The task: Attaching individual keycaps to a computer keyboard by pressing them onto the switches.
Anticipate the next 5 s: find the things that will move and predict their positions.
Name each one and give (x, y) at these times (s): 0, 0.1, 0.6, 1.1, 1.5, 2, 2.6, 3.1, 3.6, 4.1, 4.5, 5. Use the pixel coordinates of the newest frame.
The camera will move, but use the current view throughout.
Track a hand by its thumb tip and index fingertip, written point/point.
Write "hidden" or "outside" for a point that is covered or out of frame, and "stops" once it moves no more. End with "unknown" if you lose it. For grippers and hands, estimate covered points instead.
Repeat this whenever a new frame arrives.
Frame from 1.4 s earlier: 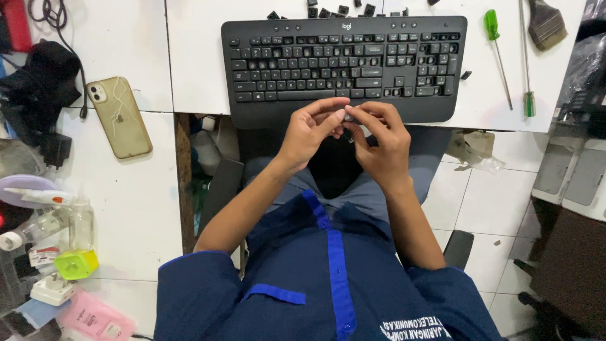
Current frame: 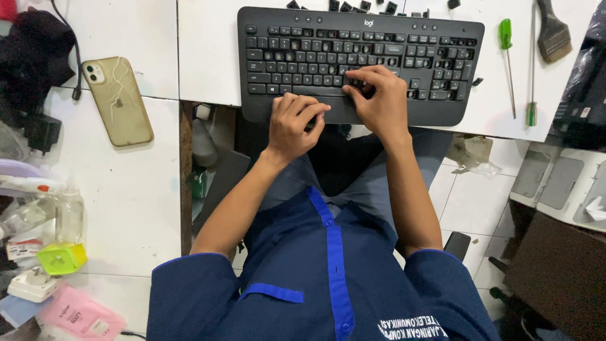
small black keycap: (347, 81) (346, 81) (347, 81) (339, 75) (333, 71) stops
right hand: (346, 87)/(346, 74) (347, 86)/(346, 74) (349, 84)/(348, 73) (338, 79)/(338, 69) (332, 74)/(330, 66) (334, 75)/(333, 66) (332, 74)/(334, 61) (336, 81)/(335, 76) (376, 68)/(387, 52) (354, 75)/(356, 64) (354, 77)/(354, 60) (360, 74)/(366, 43)

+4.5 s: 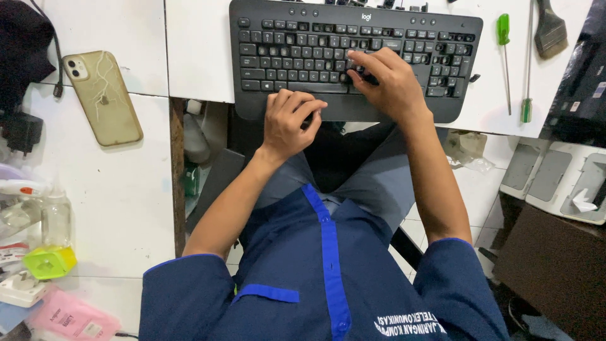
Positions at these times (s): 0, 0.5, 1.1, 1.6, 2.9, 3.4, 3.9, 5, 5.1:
left hand: (317, 109)/(323, 106) (317, 110)/(323, 106) (317, 110)/(323, 105) (318, 109)/(323, 104) (319, 111)/(325, 105) (319, 110)/(323, 107) (319, 110)/(324, 104) (335, 124)/(337, 105) (337, 126)/(340, 109)
right hand: (351, 71)/(351, 54) (357, 69)/(365, 37) (352, 73)/(352, 40) (362, 74)/(340, 30) outside unknown

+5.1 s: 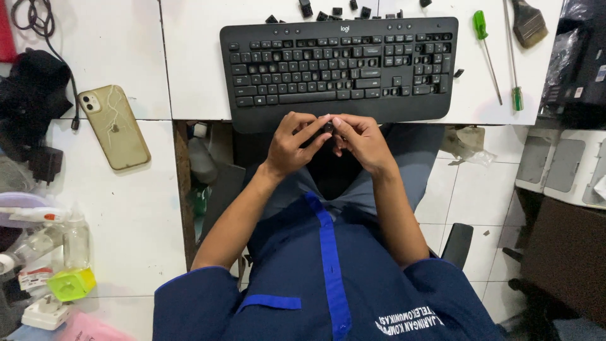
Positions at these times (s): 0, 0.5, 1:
small black keycap: (328, 127) (322, 132) (325, 140)
left hand: (328, 133)/(328, 117) (328, 136)/(324, 126) (327, 137)/(326, 136)
right hand: (335, 122)/(324, 116) (327, 133)/(327, 124) (325, 145)/(325, 129)

